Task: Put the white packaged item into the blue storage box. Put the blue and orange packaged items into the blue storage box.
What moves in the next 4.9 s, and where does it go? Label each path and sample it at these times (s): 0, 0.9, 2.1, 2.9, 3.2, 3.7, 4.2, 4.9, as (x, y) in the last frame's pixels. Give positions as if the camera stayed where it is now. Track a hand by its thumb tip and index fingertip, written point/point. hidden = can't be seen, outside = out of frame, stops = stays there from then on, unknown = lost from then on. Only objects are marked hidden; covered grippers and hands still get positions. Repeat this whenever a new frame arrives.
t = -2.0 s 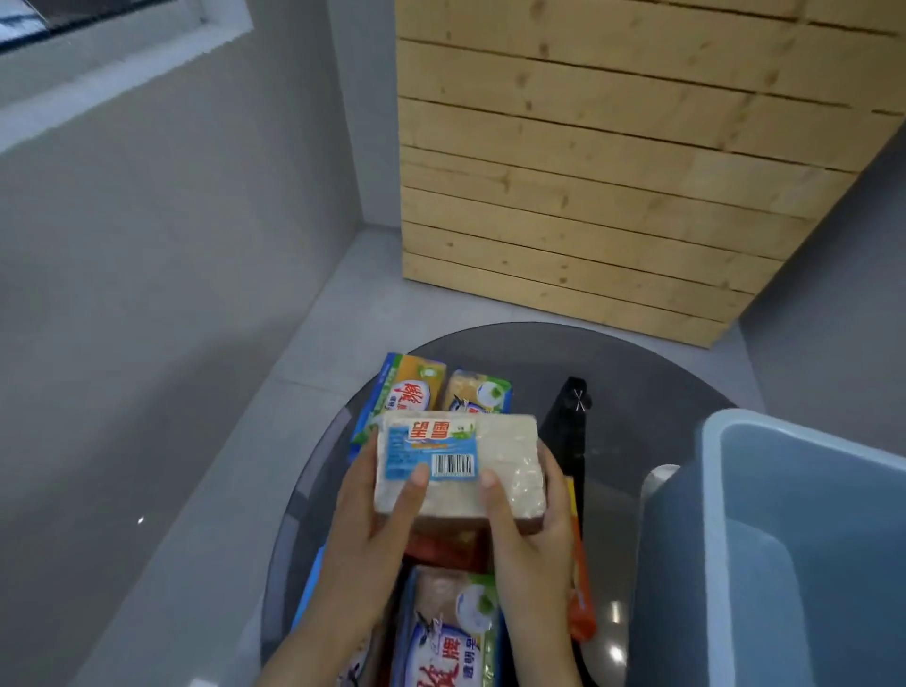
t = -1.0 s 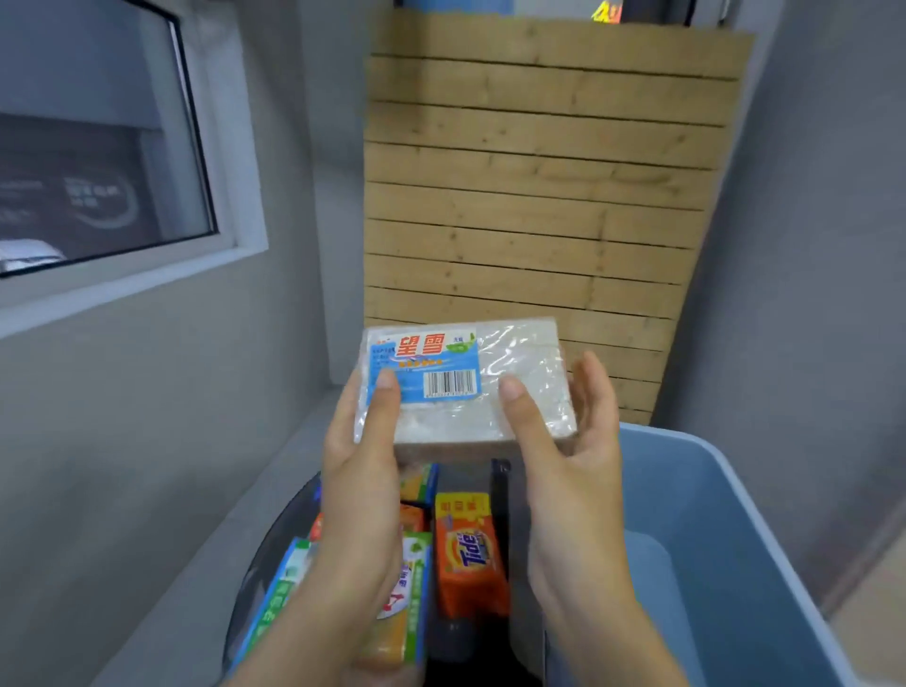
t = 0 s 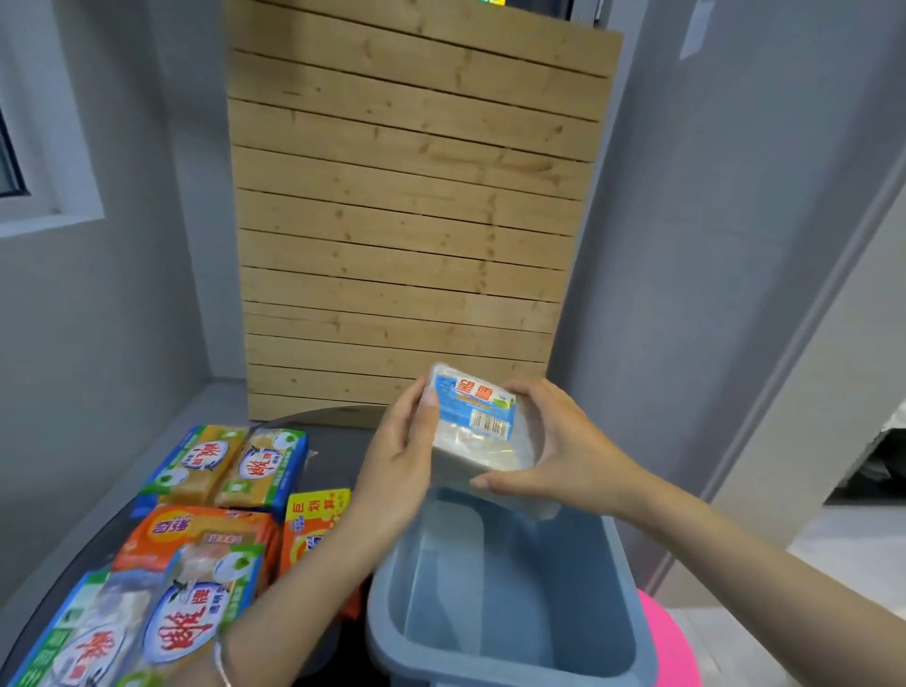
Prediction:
white soap pack with blue label: (484, 432) (488, 527) (487, 521) (502, 522) stops
amber soap bar in blue-edged wrapper: (191, 609) (191, 609) (191, 609) (207, 638) (211, 621) (392, 444) (503, 550) (469, 623)
left hand: (432, 388)/(447, 372) (462, 434)/(455, 409) (431, 421)/(422, 409) (178, 597)/(188, 562) (178, 586)/(201, 543) (356, 446)/(359, 377) (443, 494)/(416, 446) (436, 498)/(428, 454)
right hand: (470, 482)/(489, 384) (489, 555)/(482, 487) (492, 519)/(459, 459) (199, 627)/(222, 640) (205, 609)/(199, 618) (380, 420)/(384, 388) (487, 525)/(483, 512) (450, 612)/(450, 616)

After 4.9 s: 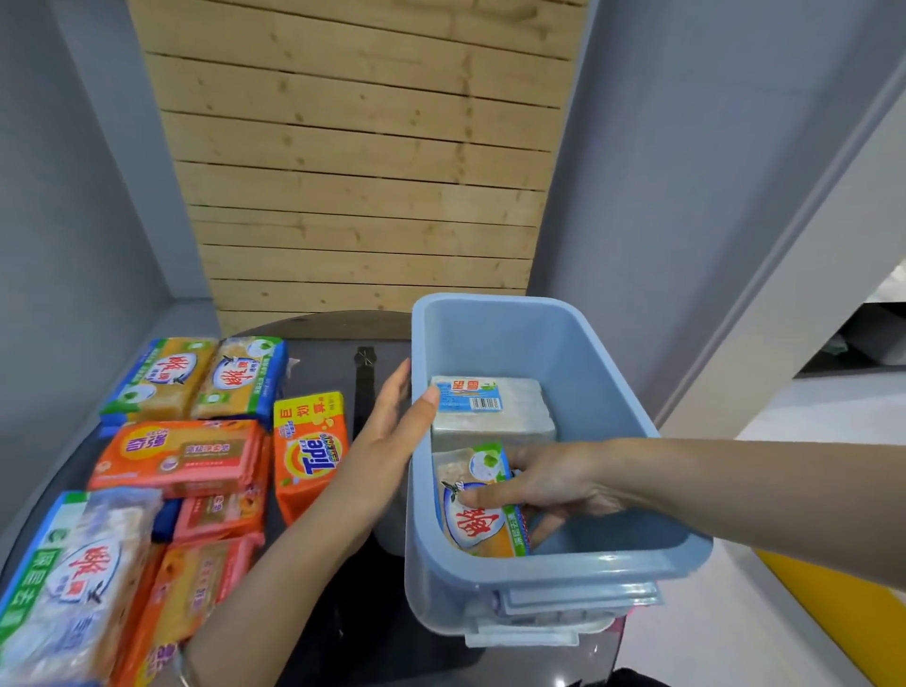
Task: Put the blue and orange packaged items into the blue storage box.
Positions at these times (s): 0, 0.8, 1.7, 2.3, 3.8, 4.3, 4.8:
orange Tide soap bar: (311, 452) (311, 452) (314, 439) (443, 318) (557, 503) stops
left hand: (436, 391)/(421, 348) (260, 412)/(244, 398) (281, 383)/(305, 394) (453, 246)/(428, 251) (535, 468)/(515, 477) (518, 490)/(513, 479) (530, 459)/(527, 416)
right hand: (457, 499)/(457, 502) (369, 339)/(368, 338) (288, 364)/(317, 407) (533, 201)/(456, 240) (597, 364)/(584, 331) stops

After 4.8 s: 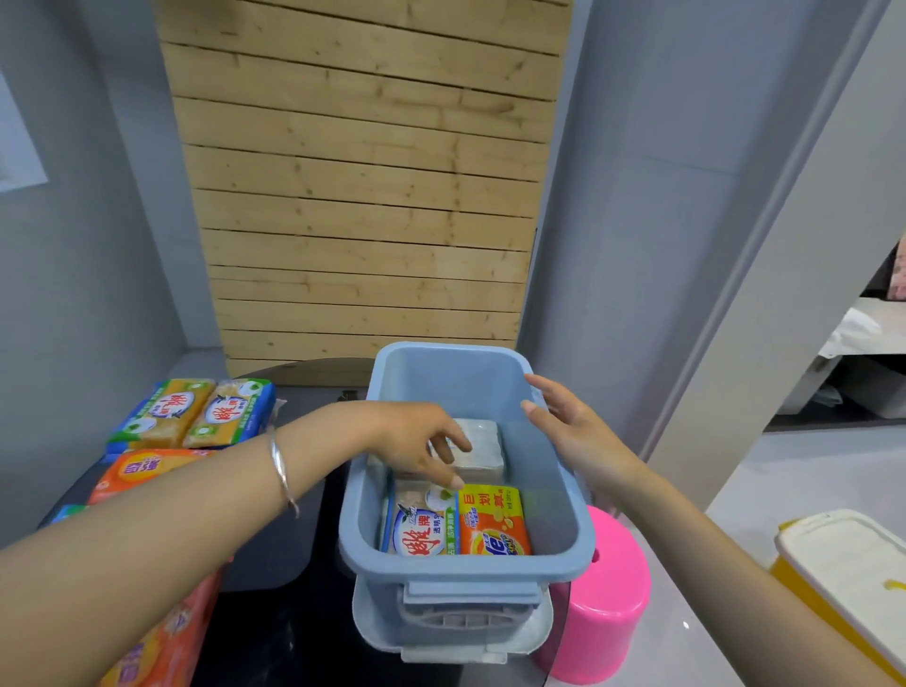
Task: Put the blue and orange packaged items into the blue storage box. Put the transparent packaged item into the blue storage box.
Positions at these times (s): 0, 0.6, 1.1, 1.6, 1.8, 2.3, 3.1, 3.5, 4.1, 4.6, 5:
pale soap bar in transparent wrapper: outside outside outside outside (121, 390) (436, 377) (440, 449) (435, 463) (440, 474) stops
left hand: (465, 484)/(472, 449) (137, 462)/(154, 424) (79, 548)/(94, 560) (69, 426)/(109, 406) (180, 347)/(209, 334) (439, 352)/(446, 341) (396, 374)/(390, 347) stops
right hand: (522, 401)/(520, 372) (194, 436)/(202, 401) (64, 583)/(83, 549) (105, 469)/(135, 398) (240, 406)/(231, 390) (486, 378)/(472, 375) (433, 447)/(433, 437) (422, 458)/(432, 465) (438, 474)/(455, 469) (447, 468)/(462, 469) (445, 469)/(463, 468)

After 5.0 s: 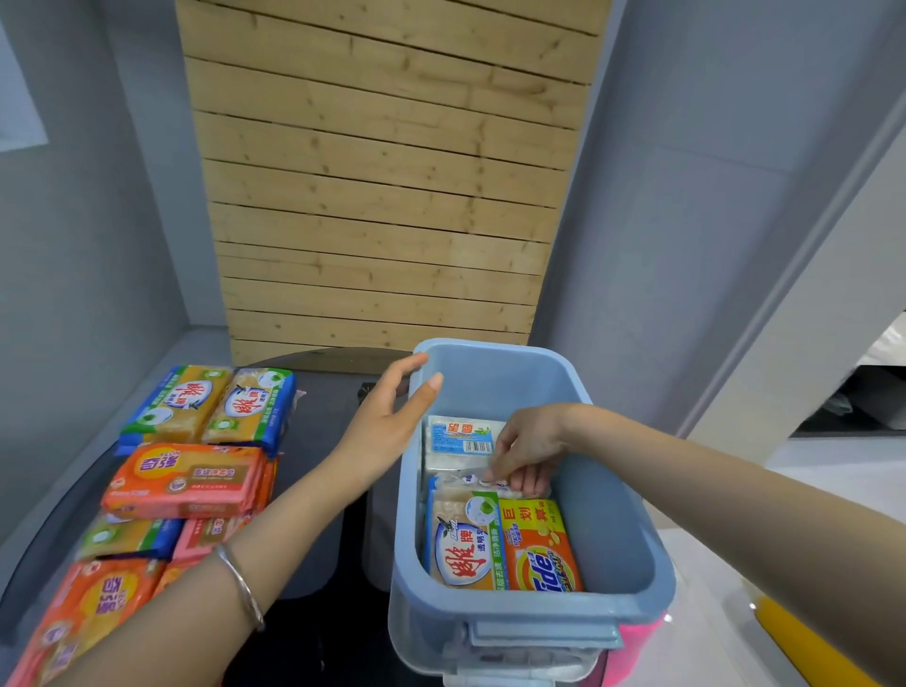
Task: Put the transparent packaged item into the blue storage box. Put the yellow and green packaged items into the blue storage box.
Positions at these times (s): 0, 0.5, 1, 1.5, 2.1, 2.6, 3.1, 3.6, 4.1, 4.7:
yellow and green soap twin pack: (215, 405) (215, 405) (211, 406) (217, 401) (383, 320) (530, 494) (516, 522) (508, 526) stops
left hand: (435, 377)/(431, 351) (203, 386)/(207, 371) (159, 392)/(142, 391) (169, 389)/(171, 389) (323, 307)/(328, 260) (507, 450)/(474, 412) (494, 485)/(465, 462) (489, 493)/(461, 472) (329, 445)/(336, 386) (133, 473)/(151, 469)
right hand: (484, 478)/(503, 478) (308, 384)/(326, 385) (226, 414)/(272, 409) (228, 413)/(258, 414) (420, 324)/(430, 273) (554, 463)/(583, 427) (537, 494)/(566, 486) (532, 501)/(526, 468) (403, 460)/(392, 438) (208, 483)/(241, 503)

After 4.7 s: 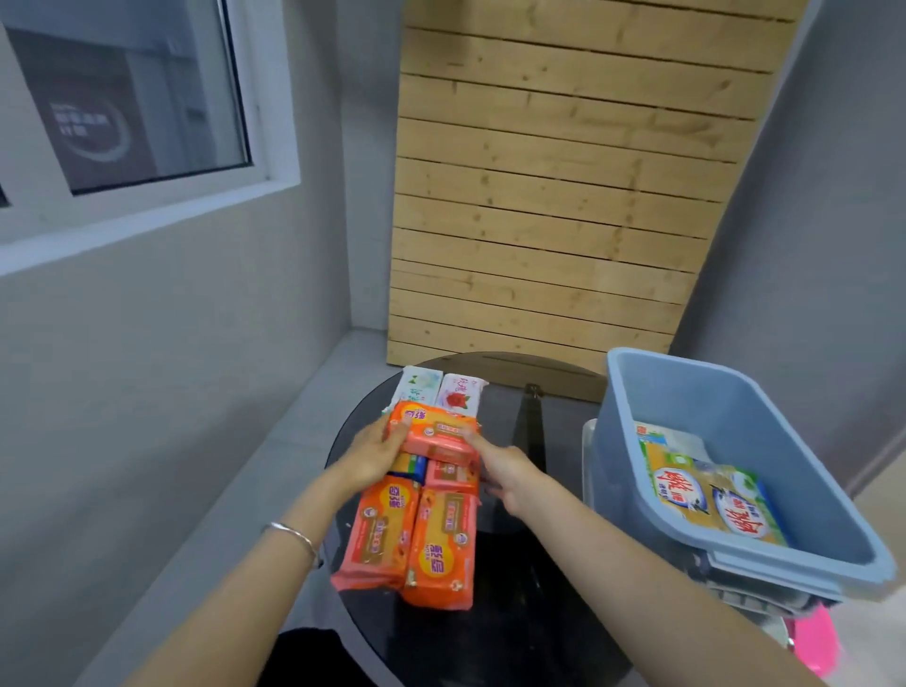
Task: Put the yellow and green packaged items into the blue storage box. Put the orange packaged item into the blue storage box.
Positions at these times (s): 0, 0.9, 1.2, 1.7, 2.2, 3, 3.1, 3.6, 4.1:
stack of orange soap bars: (433, 432) (456, 452) (460, 451) (484, 454) (506, 372) (719, 357) (718, 363) (693, 377) (661, 419)
left hand: (414, 415)/(407, 418) (430, 439)/(427, 439) (439, 442)/(441, 446) (465, 434)/(451, 420) (487, 363)/(488, 333) (724, 327)/(674, 346) (718, 330)/(674, 347) (667, 318)/(648, 319) (638, 368)/(633, 348)
right hand: (458, 432)/(467, 454) (456, 432)/(456, 454) (457, 436)/(458, 446) (484, 432)/(472, 442) (507, 359)/(523, 360) (745, 371)/(766, 293) (721, 390)/(723, 309) (691, 402)/(687, 341) (655, 430)/(651, 380)

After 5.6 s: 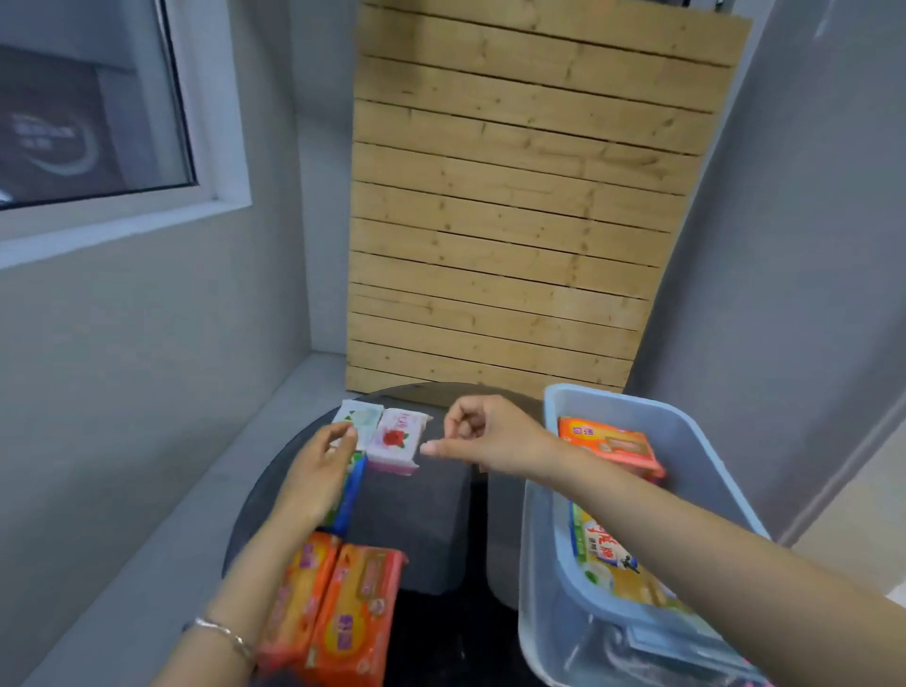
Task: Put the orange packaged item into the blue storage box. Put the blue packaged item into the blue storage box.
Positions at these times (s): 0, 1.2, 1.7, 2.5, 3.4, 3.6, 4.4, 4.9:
orange soap twin pack: (326, 609) (375, 539) (667, 487) (664, 558) (659, 553) stops
yellow soap bar in blue-sided wrapper: (345, 493) (345, 493) (345, 493) (345, 493) (332, 488) (333, 489) (589, 374) (651, 462)
left hand: (352, 432)/(355, 426) (352, 472)/(349, 463) (618, 401)/(598, 403) (626, 508)/(606, 495) (355, 487)/(312, 463) (362, 495)/(319, 481) (588, 336)/(521, 331) (622, 466)/(603, 442)
right hand: (421, 450)/(451, 440) (408, 488)/(432, 475) (691, 433)/(678, 429) (666, 510)/(662, 511) (470, 455)/(469, 453) (472, 456)/(470, 457) (604, 403)/(597, 375) (667, 474)/(641, 442)

